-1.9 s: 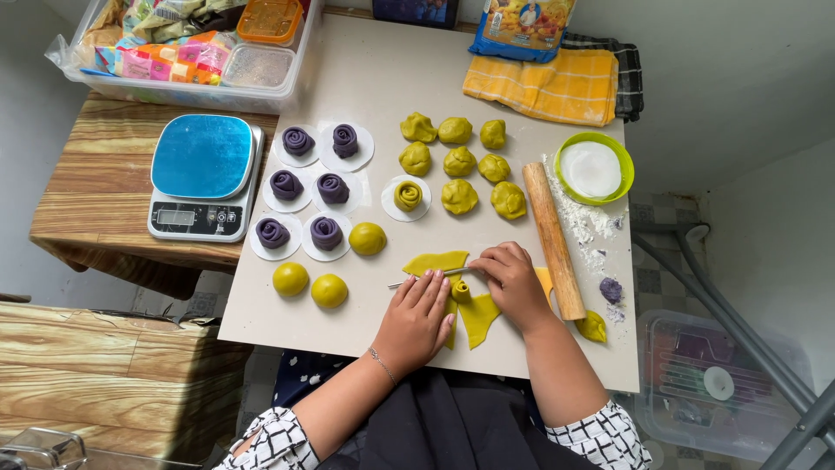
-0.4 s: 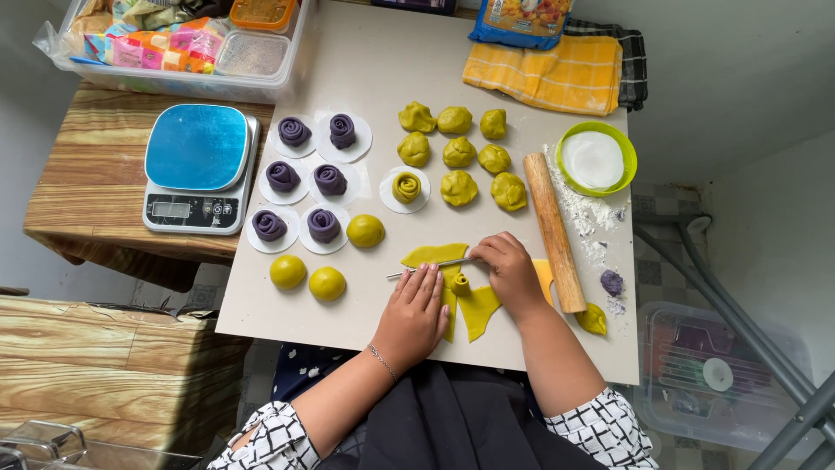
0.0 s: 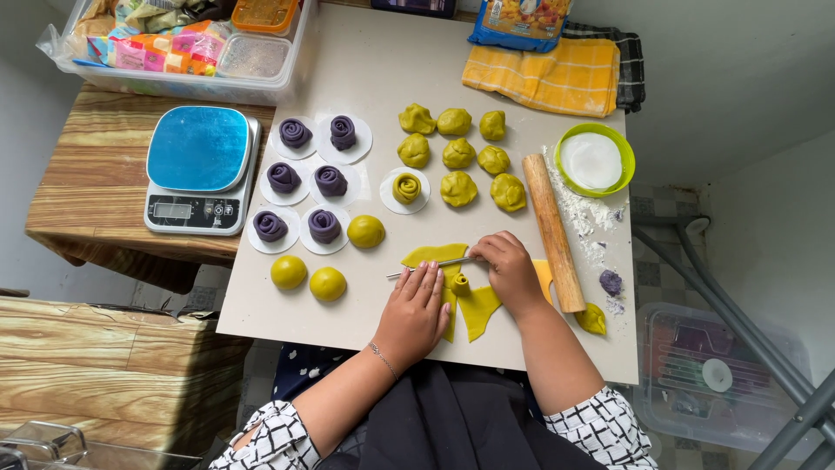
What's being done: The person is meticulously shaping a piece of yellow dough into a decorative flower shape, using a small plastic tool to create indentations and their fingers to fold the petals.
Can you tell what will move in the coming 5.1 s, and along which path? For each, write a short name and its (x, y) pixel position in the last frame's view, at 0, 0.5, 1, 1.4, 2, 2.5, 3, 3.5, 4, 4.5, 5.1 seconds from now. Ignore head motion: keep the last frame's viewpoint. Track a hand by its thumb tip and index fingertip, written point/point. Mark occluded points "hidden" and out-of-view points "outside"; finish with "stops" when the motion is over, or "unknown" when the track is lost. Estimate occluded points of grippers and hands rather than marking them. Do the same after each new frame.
left hand: (448, 304)/(443, 272) (449, 301)/(443, 270) (450, 302)/(443, 271) (449, 300)/(444, 268) (449, 308)/(445, 273) (448, 304)/(441, 271) (448, 302)/(440, 270) (448, 299)/(440, 267) (448, 296)/(440, 264) (447, 294)/(440, 261) (437, 297)/(427, 262)

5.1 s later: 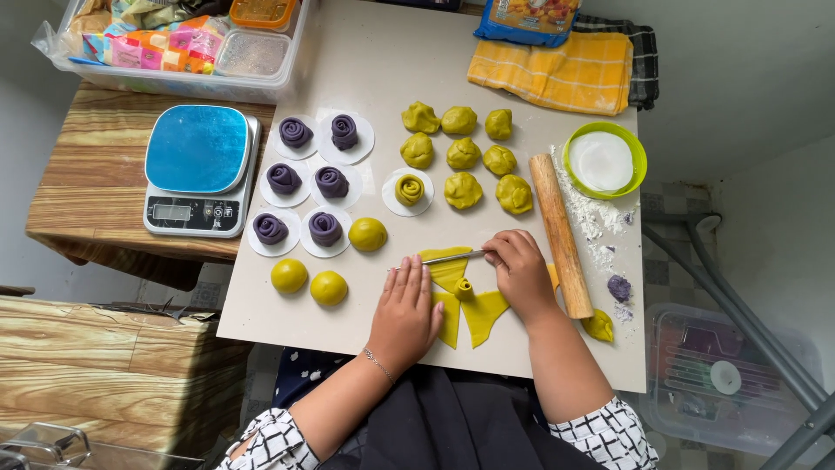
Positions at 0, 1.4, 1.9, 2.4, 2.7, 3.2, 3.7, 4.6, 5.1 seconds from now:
thin metal rod: (436, 260) (439, 258) (439, 256) (439, 255) (439, 255) (437, 255) (435, 253) (437, 248) (442, 240)
left hand: (440, 303)/(430, 268) (442, 292)/(431, 261) (443, 289)/(431, 258) (444, 287)/(430, 255) (441, 291)/(429, 258) (436, 292)/(422, 261) (437, 287)/(420, 257) (438, 280)/(421, 250) (439, 282)/(419, 249)
right hand: (489, 251)/(484, 252) (487, 244)/(482, 253) (487, 241)/(482, 250) (489, 243)/(481, 248) (487, 246)/(481, 244) (487, 242)/(480, 247) (489, 241)/(479, 245) (487, 241)/(480, 243) (501, 238)/(486, 240)

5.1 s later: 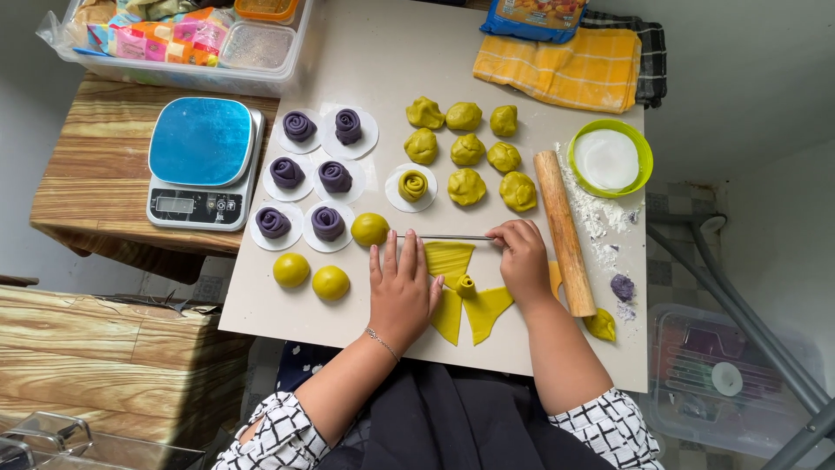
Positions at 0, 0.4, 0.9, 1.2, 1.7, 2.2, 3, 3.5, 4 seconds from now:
thin metal rod: (445, 236) (441, 270) (435, 276) (434, 270) (434, 264) (434, 260) (434, 266) (434, 258) (434, 254)
left hand: (441, 278)/(421, 244) (442, 311)/(432, 275) (448, 319)/(443, 285) (452, 312)/(443, 274) (455, 300)/(441, 260) (461, 295)/(441, 253) (462, 313)/(448, 270) (466, 303)/(446, 255) (466, 293)/(445, 245)
right hand: (504, 235)/(489, 237) (498, 255)/(483, 262) (494, 260)/(480, 269) (494, 258)/(480, 264) (496, 260)/(479, 259) (494, 257)/(480, 256) (495, 255)/(479, 256) (492, 258)/(481, 253) (504, 266)/(479, 242)

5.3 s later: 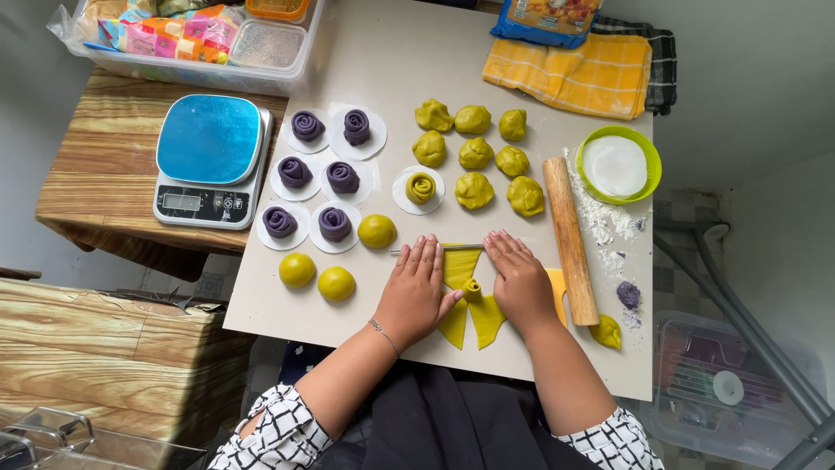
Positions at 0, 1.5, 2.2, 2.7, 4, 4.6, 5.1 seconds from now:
thin metal rod: (440, 248) (443, 290) (443, 290) (439, 285) (433, 276) stops
left hand: (463, 291)/(441, 247) (468, 344)/(455, 295) (476, 350)/(458, 297) (477, 338)/(450, 285) (476, 329)/(450, 282) (477, 335)/(455, 287) (476, 326)/(451, 279)
right hand: (504, 264)/(483, 242) (507, 268)/(484, 259) (503, 265)/(486, 259) (498, 268)/(477, 253) (481, 264)/(470, 247) (485, 266)/(474, 250) (476, 265)/(467, 243)

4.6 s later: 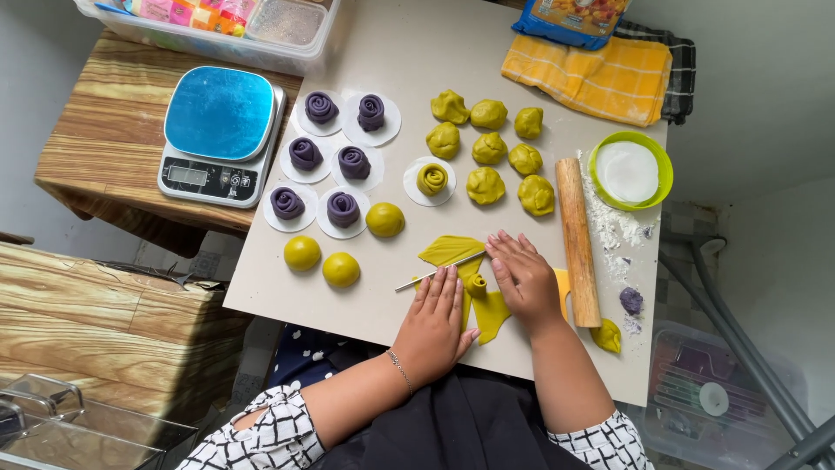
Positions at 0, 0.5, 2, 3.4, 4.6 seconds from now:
thin metal rod: (441, 270) (437, 266) (436, 260) stops
left hand: (480, 331)/(461, 281) (479, 321)/(457, 273) (475, 310)/(453, 263) (475, 317)/(456, 272) (464, 303)/(452, 265)

